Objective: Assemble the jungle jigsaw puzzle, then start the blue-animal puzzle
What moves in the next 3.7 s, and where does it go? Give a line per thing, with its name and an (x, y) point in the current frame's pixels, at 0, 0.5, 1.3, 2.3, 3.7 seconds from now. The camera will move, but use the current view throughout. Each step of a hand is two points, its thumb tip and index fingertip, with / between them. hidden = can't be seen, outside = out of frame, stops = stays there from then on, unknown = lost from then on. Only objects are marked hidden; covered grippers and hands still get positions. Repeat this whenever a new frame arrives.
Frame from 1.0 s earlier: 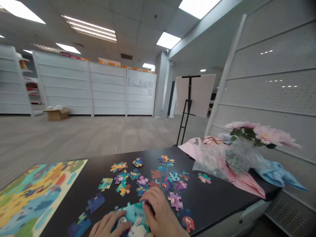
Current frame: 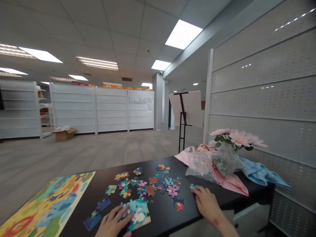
teal and pink puzzle piece: (194, 188) (196, 194) hidden hidden hidden
green puzzle piece with yellow leaves: (111, 190) (111, 190) (111, 190) (111, 190) (146, 205)
left hand: (128, 232)/(135, 213) (123, 221)/(129, 209) (125, 224)/(129, 219) unknown
right hand: (198, 195)/(191, 188) (193, 195)/(191, 188) (153, 194)/(149, 193) (112, 191)/(107, 185) (145, 205)/(147, 202)

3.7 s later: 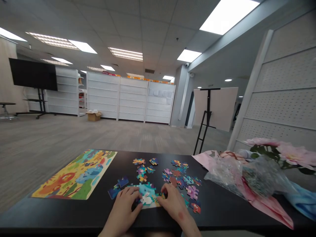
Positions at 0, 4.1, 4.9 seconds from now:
green puzzle piece with yellow leaves: (161, 197) (159, 207) (159, 207)
right hand: (161, 197)/(163, 195) (156, 160)/(151, 154) (154, 170)/(151, 165)

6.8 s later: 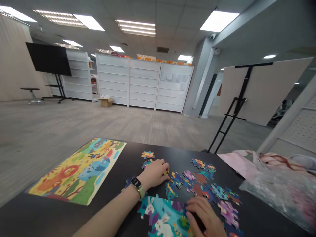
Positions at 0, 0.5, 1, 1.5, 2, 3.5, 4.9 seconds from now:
orange and brown puzzle piece: (148, 155) (149, 157) (151, 160) (155, 156) (159, 164) (146, 212) (152, 206)
dark blue corner puzzle piece: (123, 201) (123, 201) (123, 201) (123, 201) (123, 201) (123, 201) (127, 218)
left hand: (170, 178)/(169, 173) (157, 160)/(159, 158) (151, 163)/(152, 159) (152, 156)/(151, 153) (156, 161)/(155, 159) (139, 234)/(149, 223) (122, 224)/(131, 199)
right hand: (189, 213)/(187, 215) (188, 213)/(186, 215) (188, 212)/(186, 214) (188, 212)/(187, 215) (183, 225)/(179, 212) (195, 219)/(186, 210) (201, 214)/(190, 203)

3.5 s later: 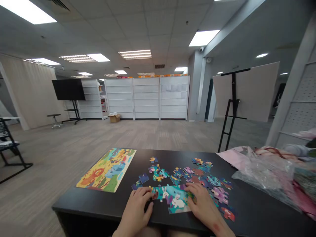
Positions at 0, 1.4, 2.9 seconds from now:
orange and brown puzzle piece: (154, 194) (158, 188) (158, 188)
dark blue corner puzzle piece: (136, 186) (141, 196) (146, 205)
left hand: (150, 204)/(156, 198) (138, 201)/(143, 184) (135, 217)/(150, 195)
right hand: (190, 197)/(184, 192) (193, 192)/(186, 186) (188, 191)/(185, 189)

